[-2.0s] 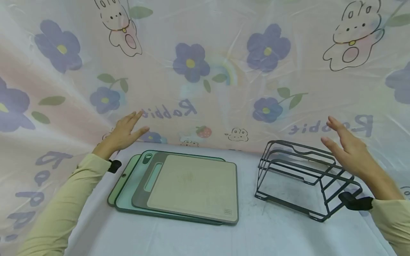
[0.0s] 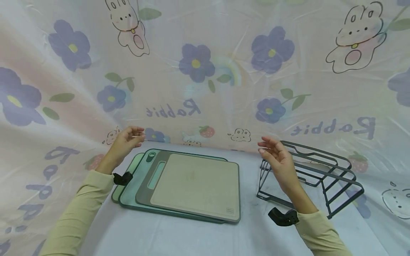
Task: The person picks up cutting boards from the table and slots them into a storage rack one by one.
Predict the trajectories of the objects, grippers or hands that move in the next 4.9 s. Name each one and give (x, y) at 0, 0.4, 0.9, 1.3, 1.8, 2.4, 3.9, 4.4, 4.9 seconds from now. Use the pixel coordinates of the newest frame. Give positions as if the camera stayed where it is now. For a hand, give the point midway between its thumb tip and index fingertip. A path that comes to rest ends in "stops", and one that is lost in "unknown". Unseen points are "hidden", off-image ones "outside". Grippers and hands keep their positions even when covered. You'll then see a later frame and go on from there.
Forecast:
left hand: (144, 133) (146, 142) (150, 153) (150, 160) (151, 165) (150, 170) stops
right hand: (263, 145) (254, 155) (246, 163) (242, 170) (242, 178) (239, 187) stops

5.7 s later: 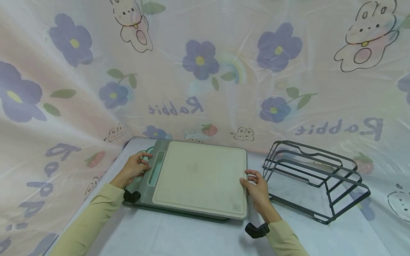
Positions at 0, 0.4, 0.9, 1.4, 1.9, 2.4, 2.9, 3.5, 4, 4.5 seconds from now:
beige cutting board with gray handle: (195, 178) (195, 174) (194, 171) (193, 168) (194, 162) (194, 150) (199, 139) (210, 127) (216, 123) (222, 120)
left hand: (153, 162) (152, 160) (148, 155) (146, 152) (143, 146) (142, 135) (148, 124) (157, 113) (164, 110) (171, 106)
right hand: (245, 176) (247, 175) (245, 170) (244, 168) (244, 161) (245, 150) (253, 137) (264, 128) (271, 126) (276, 125)

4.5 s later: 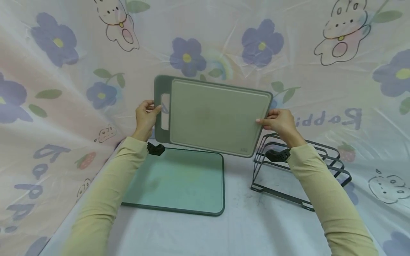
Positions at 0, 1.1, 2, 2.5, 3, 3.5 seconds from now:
beige cutting board with gray handle: (211, 116) (221, 117) (226, 118) (233, 116) (243, 117) (253, 119)
left hand: (160, 104) (175, 106) (181, 107) (187, 106) (196, 106) (206, 108)
right hand: (262, 119) (271, 119) (278, 116) (287, 114) (298, 114) (309, 117)

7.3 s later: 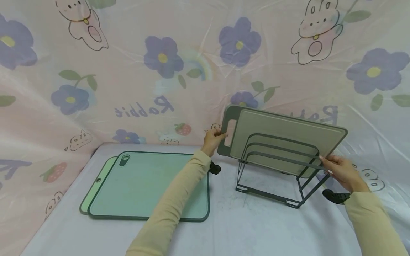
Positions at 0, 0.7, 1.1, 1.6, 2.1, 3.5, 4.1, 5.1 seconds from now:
left hand: (228, 134) (227, 136) (227, 136) (227, 135) (223, 131) (208, 128) (191, 134) (138, 147)
right hand: (321, 160) (322, 163) (321, 165) (321, 164) (333, 157) (321, 136) (285, 136) (228, 159)

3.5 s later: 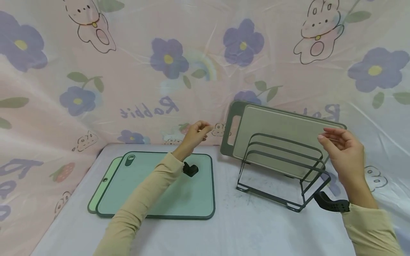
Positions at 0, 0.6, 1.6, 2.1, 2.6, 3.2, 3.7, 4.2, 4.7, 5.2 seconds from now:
left hand: (213, 127) (196, 133) (145, 147) (130, 154) (121, 160) (115, 172) (114, 174) (113, 175) stops
right hand: (324, 134) (289, 134) (233, 157) (223, 163) (222, 169) (220, 177) (215, 181) (214, 182) stops

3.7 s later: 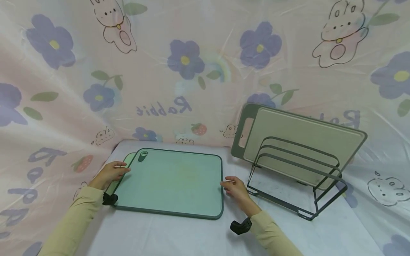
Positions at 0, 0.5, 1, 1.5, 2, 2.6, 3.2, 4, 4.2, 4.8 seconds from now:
teal cutting board with dark rim: (172, 182) (172, 182) (172, 182) (172, 184) (173, 183) (172, 181) (172, 178) (174, 175) (174, 172) (175, 162)
left hand: (128, 168) (128, 170) (128, 171) (128, 172) (128, 173) (128, 172) (126, 167) (127, 161) (129, 159) (126, 148)
right hand: (225, 182) (223, 183) (222, 184) (223, 185) (223, 183) (224, 184) (224, 180) (227, 174) (228, 172) (229, 163)

